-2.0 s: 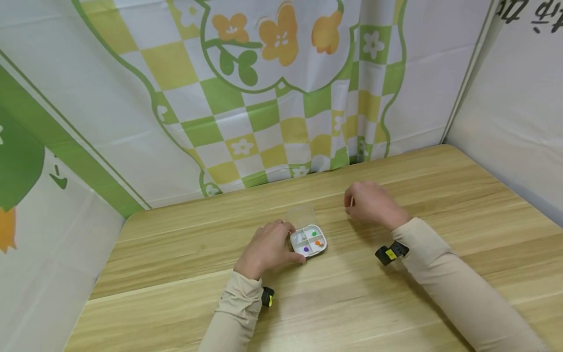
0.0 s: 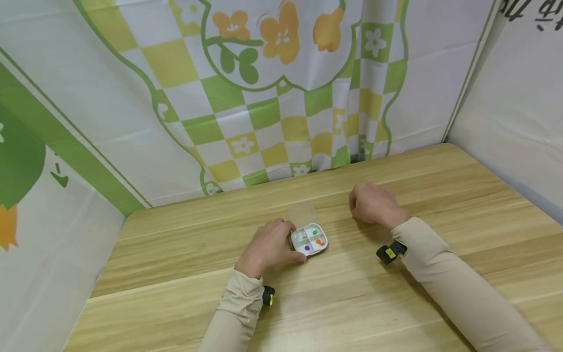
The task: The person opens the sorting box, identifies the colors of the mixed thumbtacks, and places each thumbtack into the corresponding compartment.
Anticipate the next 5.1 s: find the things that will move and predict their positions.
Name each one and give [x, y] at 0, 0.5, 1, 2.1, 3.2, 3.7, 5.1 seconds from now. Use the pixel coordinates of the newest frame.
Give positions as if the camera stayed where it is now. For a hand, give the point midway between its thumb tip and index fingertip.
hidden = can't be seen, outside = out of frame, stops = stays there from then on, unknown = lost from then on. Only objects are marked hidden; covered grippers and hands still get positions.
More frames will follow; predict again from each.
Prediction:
right hand: [347, 209] [342, 208] [331, 212] [312, 230] [301, 245] stops

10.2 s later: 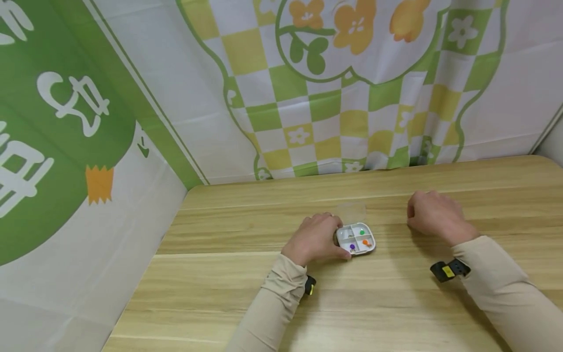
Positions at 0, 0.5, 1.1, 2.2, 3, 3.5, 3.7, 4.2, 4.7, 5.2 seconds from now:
right hand: [401, 220] [401, 220] [405, 218] [405, 219] [389, 215] [379, 217] [375, 218] [366, 221] [362, 222] [358, 225]

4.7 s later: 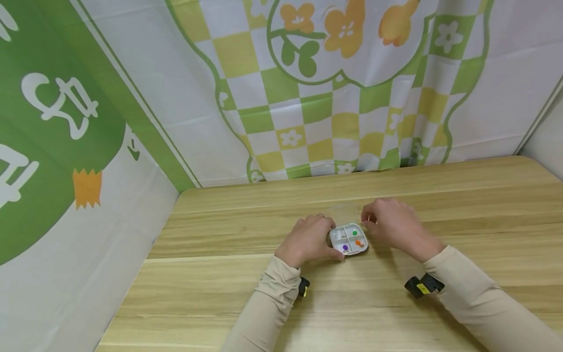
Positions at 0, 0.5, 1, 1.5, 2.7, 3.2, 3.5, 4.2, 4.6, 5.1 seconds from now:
right hand: [354, 223] [350, 225] [349, 227] [349, 228] [352, 226] [364, 219] [368, 218] [385, 208] [390, 209] [397, 215]

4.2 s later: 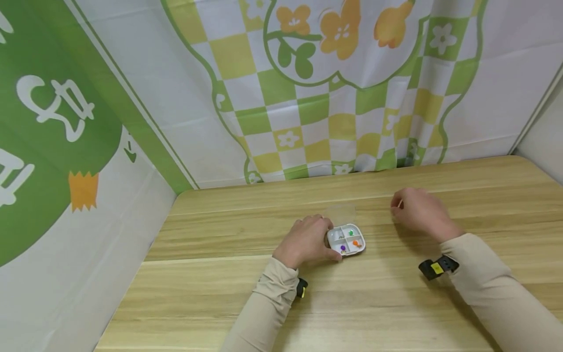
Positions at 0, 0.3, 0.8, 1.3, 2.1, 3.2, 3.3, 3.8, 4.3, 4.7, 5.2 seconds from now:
right hand: [382, 208] [387, 209] [393, 215] [394, 215] [393, 214] [393, 214] [392, 213] [384, 214] [365, 219] [351, 223] [340, 228]

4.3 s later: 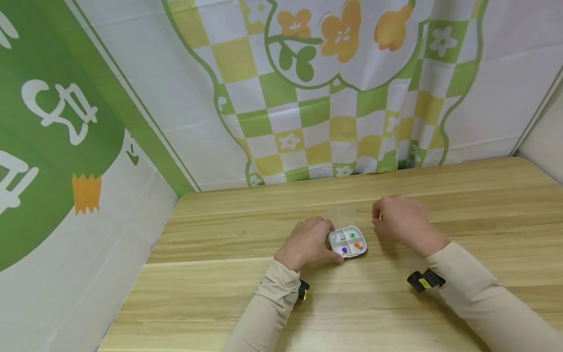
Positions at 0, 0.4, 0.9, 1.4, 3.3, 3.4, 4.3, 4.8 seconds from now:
right hand: [366, 220] [352, 225] [341, 230] [336, 232] unknown

